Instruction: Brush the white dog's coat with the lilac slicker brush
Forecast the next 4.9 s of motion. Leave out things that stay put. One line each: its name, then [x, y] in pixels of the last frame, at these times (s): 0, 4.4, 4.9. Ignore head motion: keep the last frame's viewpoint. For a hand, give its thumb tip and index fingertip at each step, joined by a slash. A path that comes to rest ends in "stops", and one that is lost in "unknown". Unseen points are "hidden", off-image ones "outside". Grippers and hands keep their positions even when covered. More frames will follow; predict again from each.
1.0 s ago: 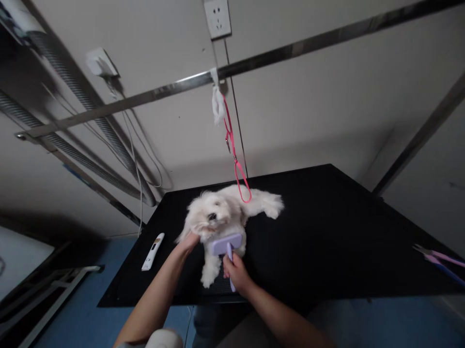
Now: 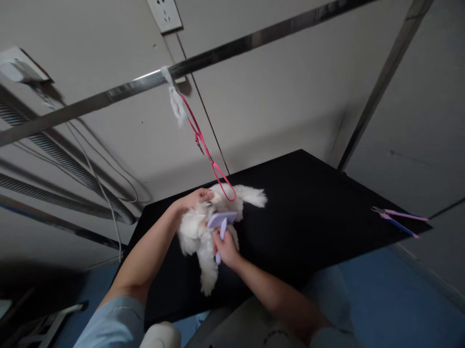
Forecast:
lilac slicker brush: [222, 222] [191, 204] [184, 183]
left hand: [214, 199]/[212, 202] [182, 185]/[177, 193] unknown
right hand: [213, 235]/[213, 240] [193, 199]/[192, 199] [183, 201]/[185, 201]

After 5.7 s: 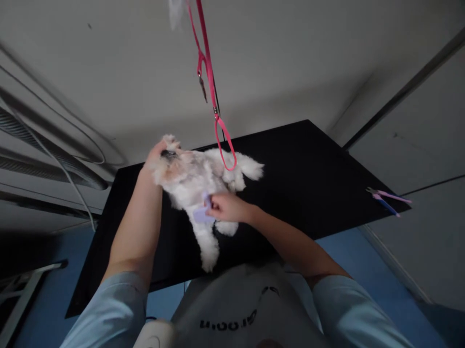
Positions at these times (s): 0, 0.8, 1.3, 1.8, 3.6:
lilac slicker brush: [205, 211] [226, 207] [234, 212] [225, 258] [240, 272]
small white dog: [203, 184] [197, 190] [195, 192] [195, 191] [225, 198]
left hand: [166, 141]/[170, 142] [144, 152]/[147, 159] [140, 167]/[141, 168] [136, 169]/[137, 170] [200, 205]/[207, 204]
right hand: [210, 209]/[213, 207] [235, 208]/[237, 205] [237, 214]/[238, 213] [242, 281]/[233, 265] [251, 285]/[249, 279]

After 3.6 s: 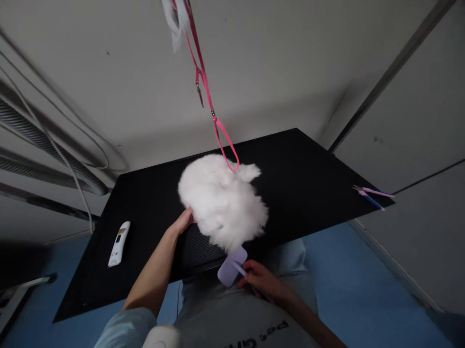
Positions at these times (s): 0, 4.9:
lilac slicker brush: [234, 266] [272, 210]
small white dog: [220, 198] [236, 164]
left hand: [196, 204]/[204, 204] [213, 193]/[218, 195]
right hand: [244, 277]/[242, 273] [267, 217]/[268, 218]

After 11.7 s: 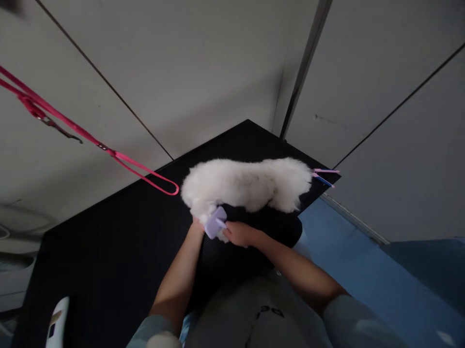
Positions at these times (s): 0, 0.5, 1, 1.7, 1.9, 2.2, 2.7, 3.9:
lilac slicker brush: [217, 222] [213, 225] [226, 237] [228, 252] [218, 262] [202, 233] [196, 243] [198, 221]
small white dog: hidden hidden [240, 186] [231, 188] [229, 189] [224, 190] [221, 192] [220, 189]
right hand: [226, 230]/[228, 236] [223, 234]/[226, 240] [224, 241]/[225, 248] [232, 266]/[234, 259] [221, 280]/[218, 268] [202, 244]/[204, 241] [198, 242]/[201, 240] [199, 225]/[203, 221]

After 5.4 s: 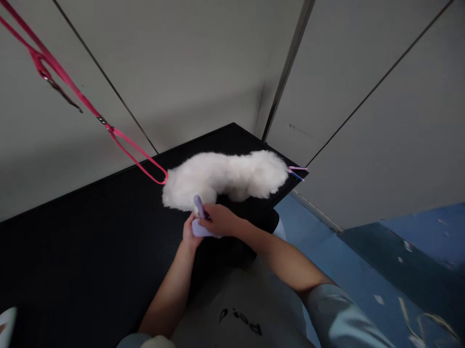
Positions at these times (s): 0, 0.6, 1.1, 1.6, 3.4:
lilac slicker brush: [203, 222] [197, 208] [180, 214] [170, 220] [203, 203]
small white dog: [224, 176] [219, 178] [202, 183] [197, 184] [199, 180]
left hand: [197, 211]/[203, 205] [195, 212]/[200, 205] [210, 223]/[204, 218] [210, 223]/[209, 222] [187, 212]/[190, 208]
right hand: [204, 211]/[206, 208] [194, 205]/[198, 203] [175, 208]/[181, 202] [164, 214]/[170, 207] [201, 194]/[207, 191]

